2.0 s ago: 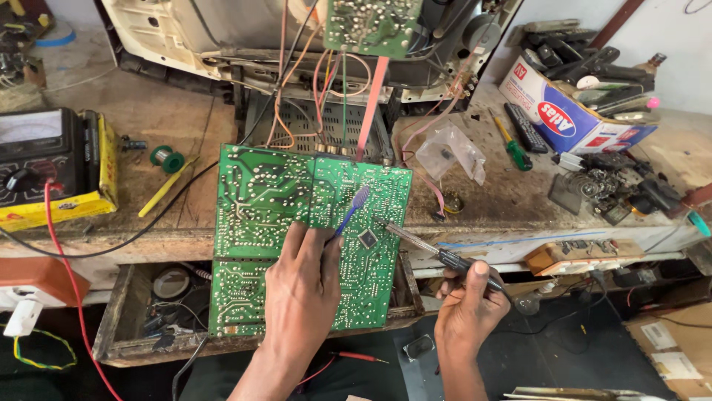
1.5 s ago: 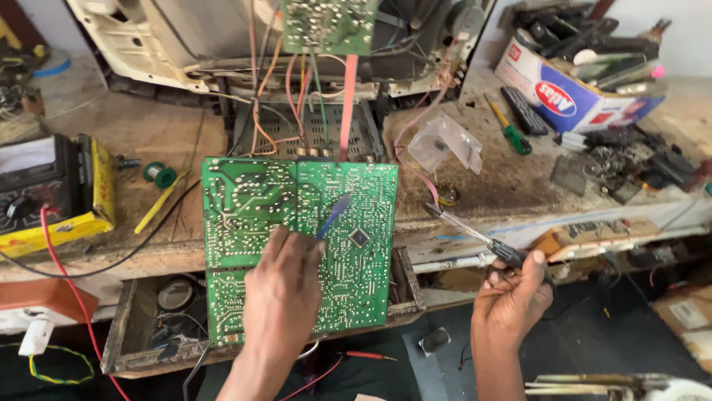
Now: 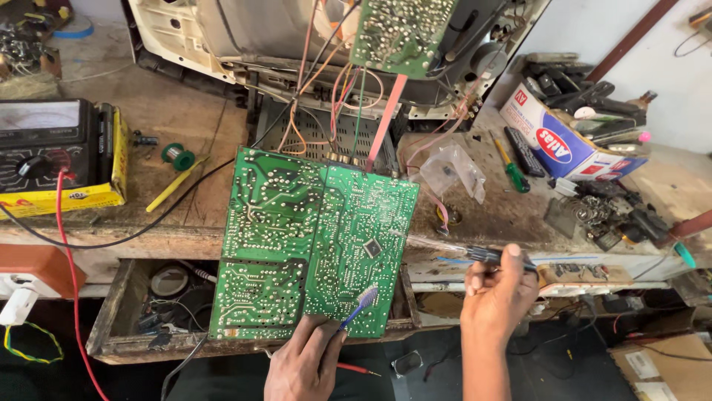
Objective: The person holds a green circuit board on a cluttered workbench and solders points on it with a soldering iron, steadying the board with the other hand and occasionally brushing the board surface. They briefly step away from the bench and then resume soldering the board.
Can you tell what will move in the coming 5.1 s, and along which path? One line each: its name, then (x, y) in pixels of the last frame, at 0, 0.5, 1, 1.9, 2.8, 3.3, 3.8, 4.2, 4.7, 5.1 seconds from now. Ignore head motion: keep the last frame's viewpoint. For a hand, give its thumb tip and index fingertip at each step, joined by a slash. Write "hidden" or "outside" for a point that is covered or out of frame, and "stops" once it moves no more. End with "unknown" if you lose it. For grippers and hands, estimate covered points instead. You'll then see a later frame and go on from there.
soldering iron with black handle: (472, 253) (464, 247) (462, 246) (458, 253) (457, 251) (458, 244) (467, 244) (463, 240) (468, 220) (456, 221)
right hand: (516, 250)/(498, 261) (508, 245)/(486, 260) (504, 244)/(483, 258) (503, 253)/(486, 263) (503, 250)/(483, 256) (492, 241)/(475, 253) (513, 241)/(491, 247) (509, 235)/(489, 243) (511, 205)/(496, 213) (500, 203)/(483, 215)

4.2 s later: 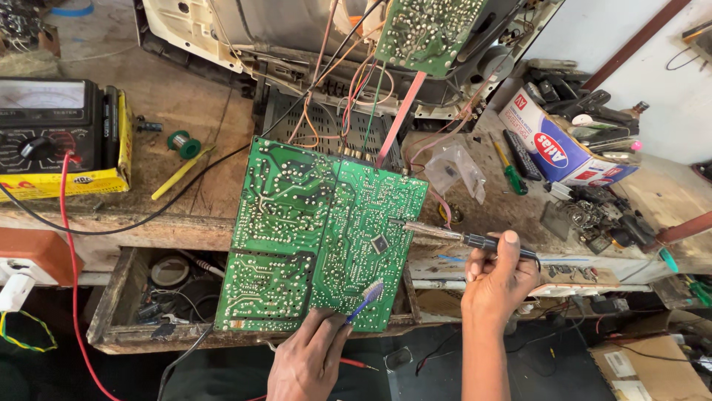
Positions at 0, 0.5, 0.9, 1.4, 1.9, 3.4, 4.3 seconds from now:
soldering iron with black handle: (467, 238) (474, 219) (460, 220) (473, 229) (471, 230) (423, 291) (424, 288)
right hand: (513, 235)/(492, 242) (517, 206)/(501, 214) (504, 204)/(488, 215) (517, 222)/(498, 228) (517, 222)/(501, 226) (424, 316)/(430, 300) (428, 309)/(436, 296)

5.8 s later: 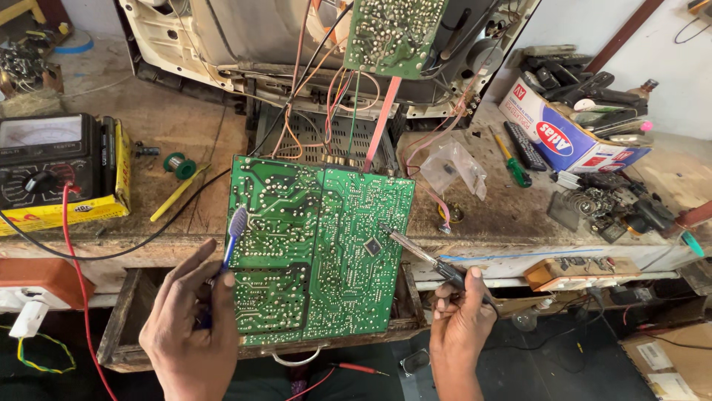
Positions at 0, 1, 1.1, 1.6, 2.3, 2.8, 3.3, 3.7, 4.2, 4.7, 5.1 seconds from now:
soldering iron with black handle: (441, 266) (449, 268) (445, 263) (441, 261) (439, 274) (441, 271) (447, 266) (437, 277) (457, 265) (447, 265) (444, 262)
blue toothbrush: (228, 256) (229, 275) (235, 284) (336, 311) (349, 318) stops
left hand: (225, 273)/(215, 259) (228, 295)/(219, 284) (235, 301)/(226, 291) (325, 332)/(322, 321) (338, 339)/(333, 330) (338, 337)/(335, 329) (337, 337)/(335, 327) (337, 339)/(336, 327) (337, 338)/(336, 327) (337, 340)/(335, 330) (335, 341)/(332, 332)
right hand: (478, 272)/(459, 281) (481, 272)/(463, 279) (478, 269)/(464, 274) (474, 264)/(458, 269) (465, 284)/(457, 287) (471, 273)/(454, 278) (482, 273)/(465, 277) (465, 289)/(461, 282) (489, 268)/(473, 274) (479, 270)/(467, 270) (476, 266)/(461, 269)

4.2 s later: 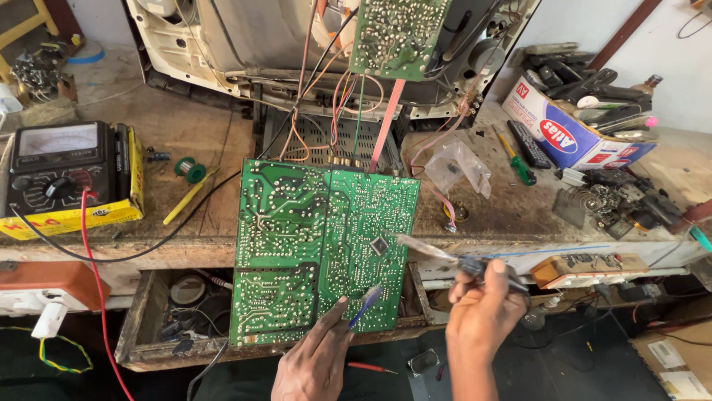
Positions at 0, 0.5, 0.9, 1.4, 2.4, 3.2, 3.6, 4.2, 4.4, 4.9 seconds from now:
soldering iron with black handle: (464, 263) (454, 262) (450, 260) (454, 275) (412, 303) (445, 262) stops
blue toothbrush: (356, 317) (356, 316) (354, 318) (348, 319) (339, 322) (353, 318) stops
left hand: (345, 337)/(344, 325) (345, 338)/(343, 328) (343, 339)/(341, 330) (338, 339)/(336, 334) (329, 340)/(326, 334) (340, 337)/(338, 331) stops
right hand: (496, 265)/(480, 271) (486, 267)/(474, 267) (483, 263)/(468, 266) (482, 288)/(473, 281) (416, 309)/(436, 299) (476, 270)/(459, 273) (485, 268)/(465, 272) stops

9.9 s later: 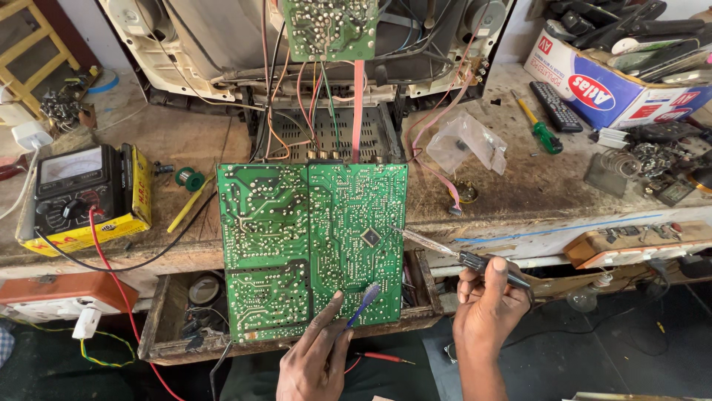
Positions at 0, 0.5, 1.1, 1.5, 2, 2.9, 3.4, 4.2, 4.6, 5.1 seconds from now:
soldering iron with black handle: (464, 258) (462, 258) (461, 257) (458, 257) (459, 257) (458, 262) (466, 250) (461, 261) (470, 249) (475, 242)
blue toothbrush: (356, 314) (356, 314) (356, 314) (357, 314) (357, 314) (356, 310) (349, 279) (345, 268) (344, 266) (354, 253)
left hand: (345, 334)/(343, 325) (345, 335)/(343, 324) (345, 334)/(344, 324) (346, 334)/(343, 323) (346, 333)/(344, 323) (348, 326)/(344, 319) (343, 300)/(338, 283) (339, 284)/(334, 267) (342, 281)/(337, 266) (351, 268)/(345, 256)
right hand: (501, 261)/(485, 269) (497, 261)/(482, 269) (496, 262)/(481, 268) (492, 262)/(480, 266) (489, 263)/(480, 263) (474, 276)/(484, 258) (494, 259)/(491, 249) (472, 278)/(482, 256) (489, 262)/(494, 247) (499, 248)/(496, 244)

